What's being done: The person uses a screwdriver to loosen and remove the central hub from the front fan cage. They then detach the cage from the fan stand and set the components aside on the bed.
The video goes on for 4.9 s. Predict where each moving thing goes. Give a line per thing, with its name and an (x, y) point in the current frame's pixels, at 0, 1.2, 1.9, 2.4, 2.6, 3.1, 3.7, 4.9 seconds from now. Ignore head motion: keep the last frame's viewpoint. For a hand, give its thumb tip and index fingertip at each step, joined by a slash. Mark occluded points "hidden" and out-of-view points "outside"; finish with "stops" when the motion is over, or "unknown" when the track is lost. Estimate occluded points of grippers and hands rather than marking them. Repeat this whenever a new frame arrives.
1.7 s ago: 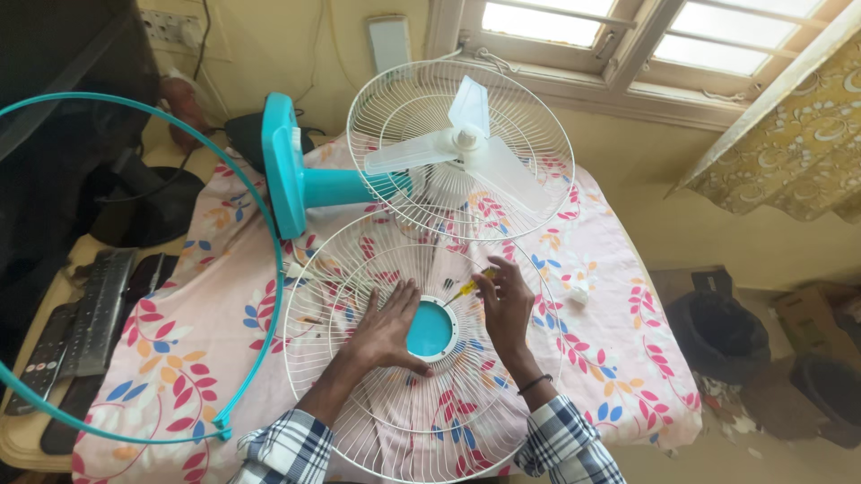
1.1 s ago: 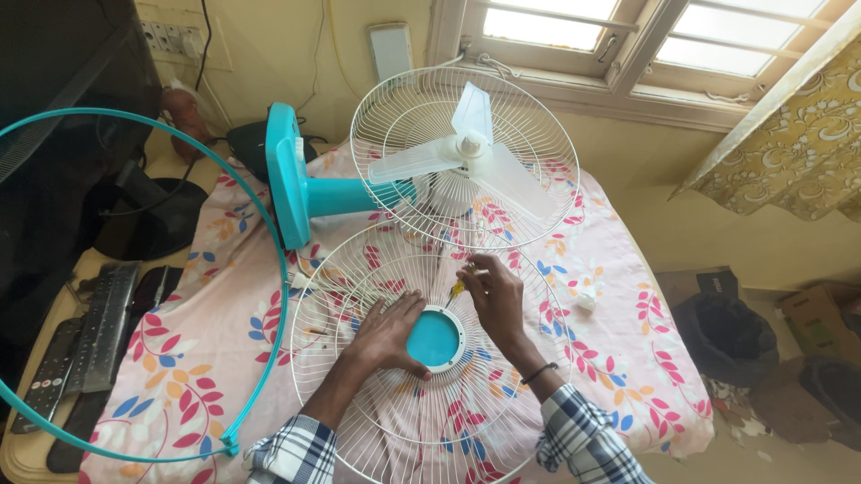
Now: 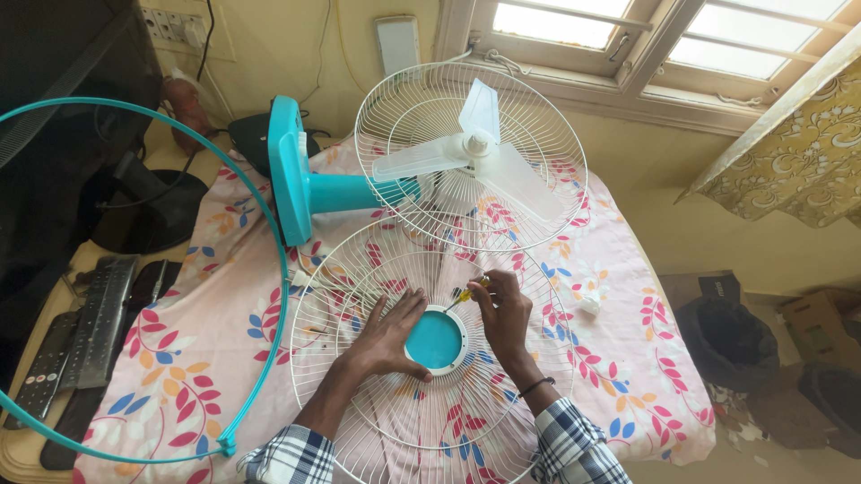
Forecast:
right hand: (473, 284)/(487, 275) (450, 300)/(447, 285) (456, 294)/(448, 278) (455, 292)/(460, 274) (462, 291)/(461, 269) (456, 297)/(456, 275) (465, 292)/(458, 272) (462, 299)/(463, 281)

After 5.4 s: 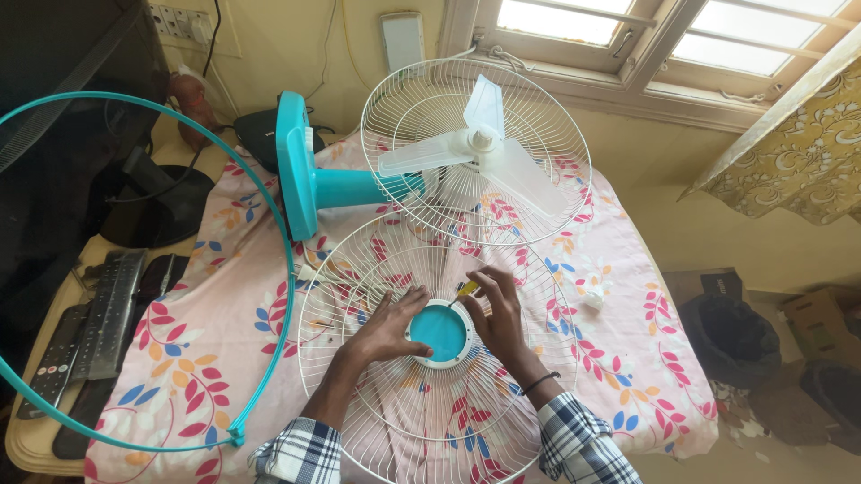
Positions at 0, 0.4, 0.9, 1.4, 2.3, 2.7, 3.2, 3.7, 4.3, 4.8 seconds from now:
left hand: (431, 361)/(427, 295) (417, 311)/(425, 300) stops

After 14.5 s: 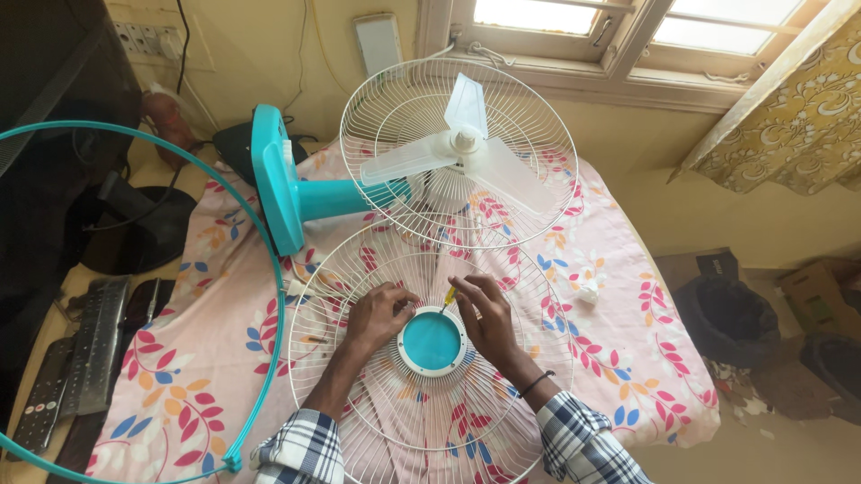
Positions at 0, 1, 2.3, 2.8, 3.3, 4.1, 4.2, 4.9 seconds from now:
right hand: (459, 295)/(453, 277) (460, 297)/(457, 279) (449, 306)/(454, 289) (458, 298)/(452, 276) (449, 310)/(449, 288) (459, 303)/(456, 287) stops

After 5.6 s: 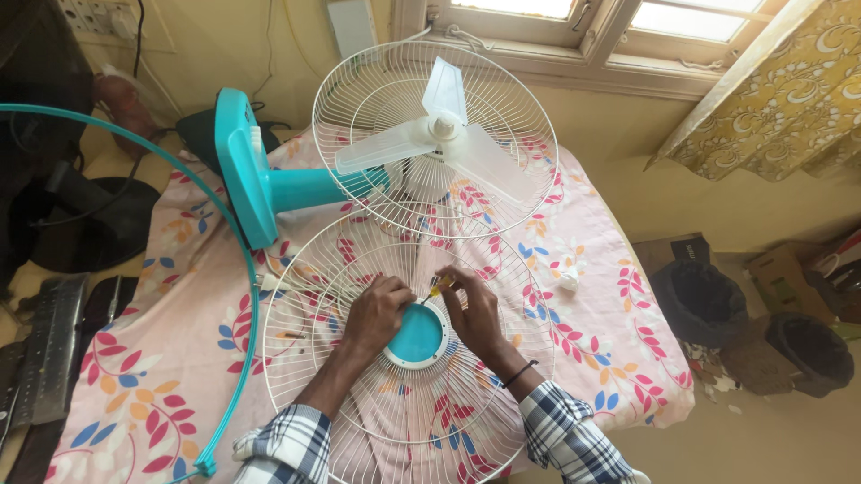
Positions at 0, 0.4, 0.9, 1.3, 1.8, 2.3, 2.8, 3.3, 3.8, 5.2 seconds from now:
small yellow-handled screwdriver: (436, 289) (440, 288) (439, 286) (438, 293) (439, 295) (434, 294) (447, 294) (454, 303) (454, 303) (437, 290)
left hand: (407, 305)/(412, 300) (415, 308)/(411, 304) (418, 309)/(419, 301) (410, 299)/(412, 301) (412, 296)/(408, 295) (410, 299)/(407, 297) (418, 326)/(407, 288) (410, 308)/(414, 295) (407, 303)/(409, 294) (401, 303)/(409, 293)
right hand: (443, 288)/(446, 270) (450, 284)/(448, 267) (442, 296)/(434, 273) (442, 300)/(434, 282) (428, 298)/(426, 284) (415, 311)/(415, 299) (436, 294)/(434, 289) (558, 289)/(560, 281) (544, 300)/(543, 295) (436, 299)/(432, 282)

